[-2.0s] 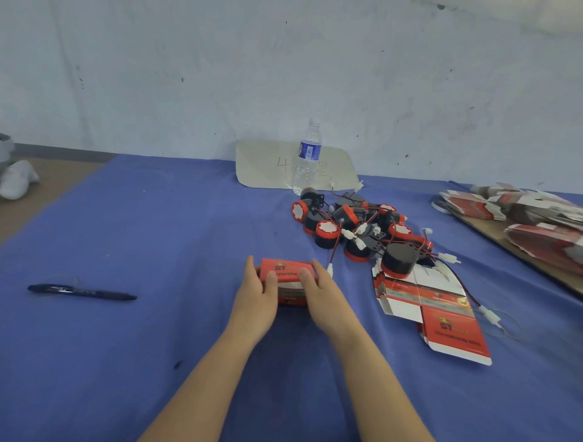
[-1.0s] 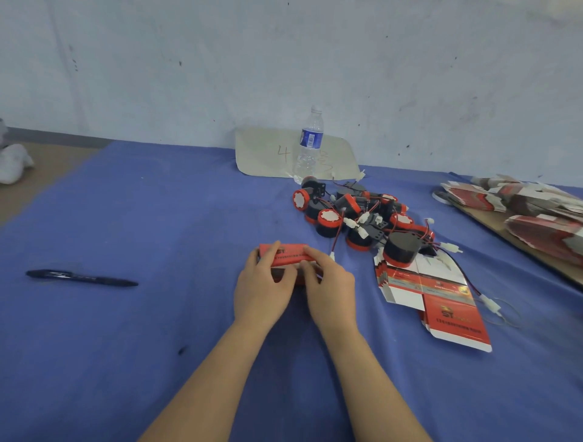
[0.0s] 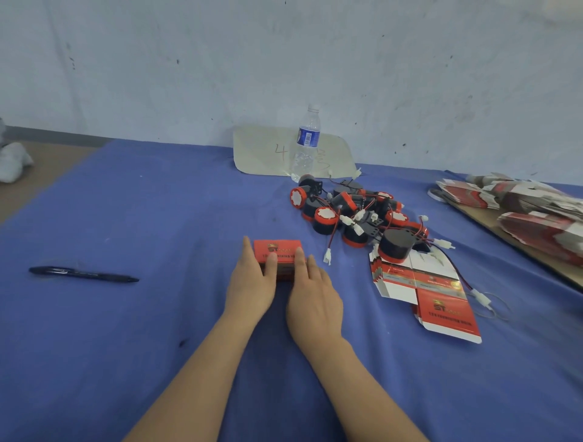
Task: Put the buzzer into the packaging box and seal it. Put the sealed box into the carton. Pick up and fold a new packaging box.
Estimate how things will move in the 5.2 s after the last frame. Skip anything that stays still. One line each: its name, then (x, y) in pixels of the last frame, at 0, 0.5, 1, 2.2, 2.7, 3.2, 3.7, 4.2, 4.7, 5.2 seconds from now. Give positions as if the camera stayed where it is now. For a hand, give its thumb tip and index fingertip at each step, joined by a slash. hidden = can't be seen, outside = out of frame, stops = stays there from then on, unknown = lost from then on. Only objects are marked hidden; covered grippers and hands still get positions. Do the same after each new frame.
red packaging box: (278, 258) (347, 214) outside hidden hidden hidden hidden hidden hidden hidden
red packaging box with white flaps: (424, 284) (424, 284) (424, 284) (461, 293) (360, 229) (286, 229) (277, 230) (277, 234) (296, 239) (298, 239)
left hand: (270, 252)/(249, 235) (333, 204)/(325, 184) outside (423, 269)/(433, 278) (348, 214)/(330, 204) (275, 205)/(268, 203) (251, 191)/(262, 199) (230, 207)/(251, 204) (271, 209)/(282, 202) (280, 212)/(293, 200)
right hand: (299, 280)/(302, 242) (363, 217)/(359, 210) unknown

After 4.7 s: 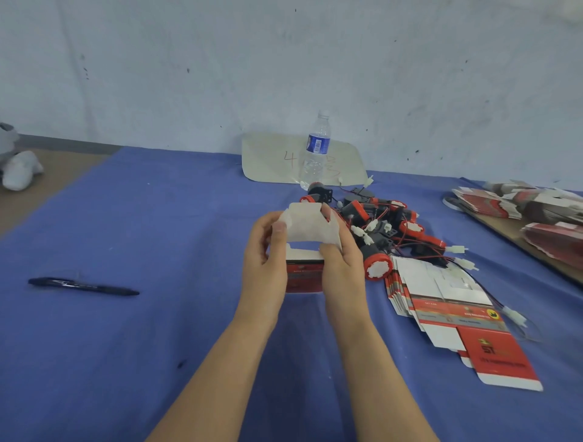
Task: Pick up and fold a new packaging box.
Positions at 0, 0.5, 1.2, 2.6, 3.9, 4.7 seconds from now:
red packaging box with white flaps: (305, 252) (307, 252) (289, 264) (291, 266) (295, 263) (297, 261)
left hand: (278, 220)/(290, 213) (288, 224)/(302, 211) (261, 238)/(276, 214) (276, 236)/(286, 244) (285, 290)/(279, 265) (284, 289)/(280, 263)
right hand: (325, 251)/(320, 204) (318, 237)/(311, 212) (288, 249)/(282, 245) (303, 232)/(306, 220) (274, 288)/(280, 269) (274, 284)/(298, 293)

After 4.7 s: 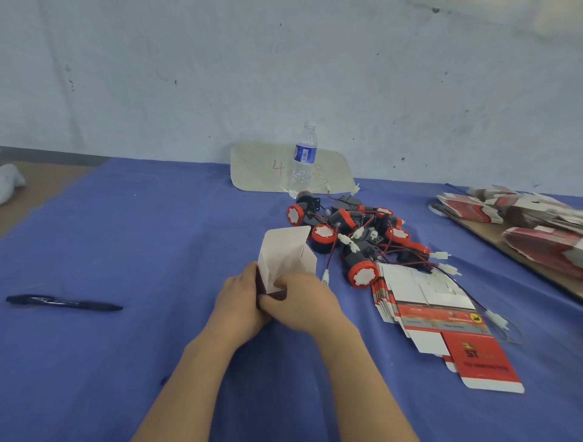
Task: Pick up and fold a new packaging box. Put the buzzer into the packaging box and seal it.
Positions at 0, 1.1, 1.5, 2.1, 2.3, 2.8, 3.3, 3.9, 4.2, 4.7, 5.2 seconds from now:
red packaging box with white flaps: (283, 272) (272, 273) (271, 285) (272, 275) stops
red and black wired buzzer: (361, 271) (342, 203) (262, 260) (262, 277) stops
left hand: (271, 299)/(267, 274) (245, 250)/(253, 258) (242, 257)/(260, 266) (265, 269)/(258, 262) (264, 269)/(259, 262) (264, 269)/(257, 261) (261, 269)/(257, 259) (262, 269)/(256, 259) (263, 270)/(257, 260) stops
right hand: (261, 294)/(285, 304) (325, 205)/(353, 170) (249, 248)/(254, 255) (287, 276)/(272, 273) (324, 229)/(323, 224) (307, 281)/(293, 283) (282, 250)/(280, 256) (304, 248)/(301, 239) (298, 251)/(297, 248) (293, 254)/(295, 255) (279, 270)/(278, 272)

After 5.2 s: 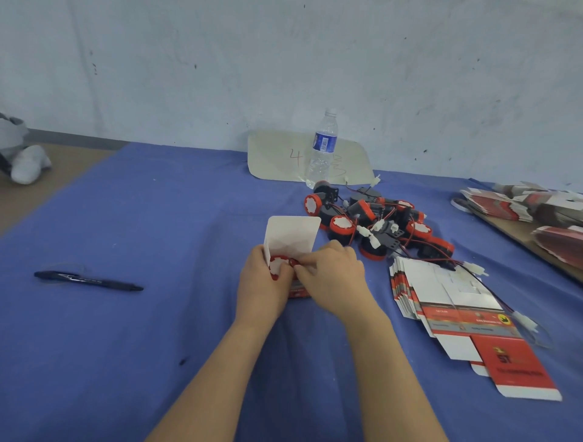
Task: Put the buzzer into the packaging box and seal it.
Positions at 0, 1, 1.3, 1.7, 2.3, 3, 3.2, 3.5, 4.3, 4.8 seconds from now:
red packaging box with white flaps: (291, 267) (292, 268) (292, 268) (292, 268) (295, 268) (283, 264) (287, 264) (286, 261) (298, 258) (307, 260)
red and black wired buzzer: (281, 266) (282, 268) (284, 267) (284, 267) (287, 268) (278, 266) (280, 266) (275, 261) (294, 262) (305, 265)
left hand: (283, 261)/(278, 251) (282, 262)/(277, 254) (285, 261)/(279, 254) (286, 259)/(279, 254) (288, 261)/(280, 251) (279, 254)/(252, 232) (264, 240)/(261, 240) (280, 248)/(260, 239) (295, 260)/(276, 246) (307, 267)/(297, 249)
right hand: (297, 259)/(296, 261) (307, 262)/(306, 269) (309, 248)/(311, 254) (302, 250)/(298, 245) (315, 262)/(298, 260) (296, 252)/(294, 257) (296, 254)/(291, 256) (285, 258)/(294, 253) (310, 244)/(304, 245) (318, 248)/(312, 251)

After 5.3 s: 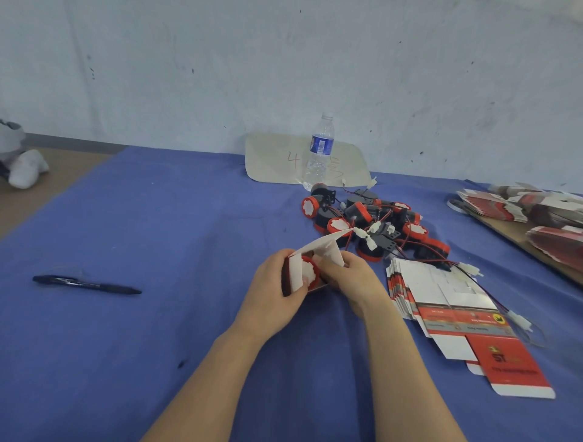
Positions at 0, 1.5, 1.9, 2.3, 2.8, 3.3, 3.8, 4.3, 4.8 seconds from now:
red packaging box with white flaps: (310, 266) (291, 265) (277, 258) (288, 260) (292, 260) (289, 261) (292, 260) (305, 263) (276, 259)
red and black wired buzzer: (308, 272) (290, 270) (280, 265) (290, 264) (292, 264) (291, 265) (293, 265) hidden hidden
left hand: (307, 277)/(299, 251) (276, 254)/(279, 236) (262, 245)/(258, 245) (275, 253)/(273, 243) (277, 253)/(276, 244) (275, 253)/(274, 245) (281, 253)/(278, 243) (292, 255)/(290, 246) (261, 249)/(261, 243)
right hand: (313, 255)/(317, 255) (300, 250)/(290, 240) (325, 240)/(314, 232) (308, 252)/(294, 235) (305, 256)/(301, 251) (303, 261)/(290, 262) (300, 255)/(297, 260) (305, 251)/(342, 240) (288, 261)/(278, 253)

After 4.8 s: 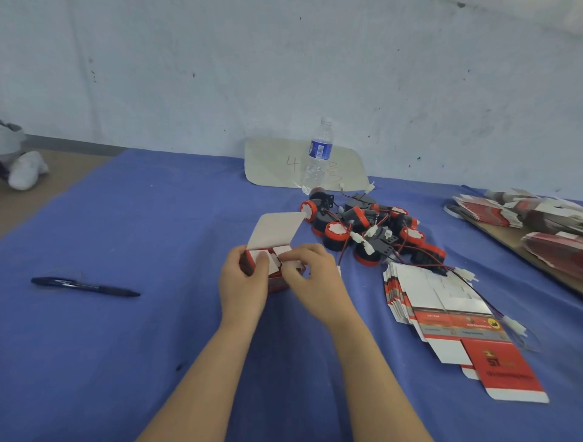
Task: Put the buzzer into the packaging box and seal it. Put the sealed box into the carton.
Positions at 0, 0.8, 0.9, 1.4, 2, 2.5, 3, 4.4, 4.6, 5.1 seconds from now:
red packaging box with white flaps: (274, 262) (280, 278) (277, 274) (281, 269) (283, 276) (281, 273) (280, 271) hidden hidden hidden
left hand: (260, 252)/(260, 246) (261, 261)/(269, 249) (257, 254)/(268, 240) (282, 275)/(278, 247) (274, 268)/(285, 251) (273, 258)/(293, 248) (267, 262)/(241, 244) unknown
right hand: (286, 264)/(277, 257) (292, 265)/(284, 261) (289, 273)/(281, 263) (287, 275)/(289, 247) (291, 266)/(288, 251) (296, 258)/(283, 254) (302, 260)/(282, 267) unknown

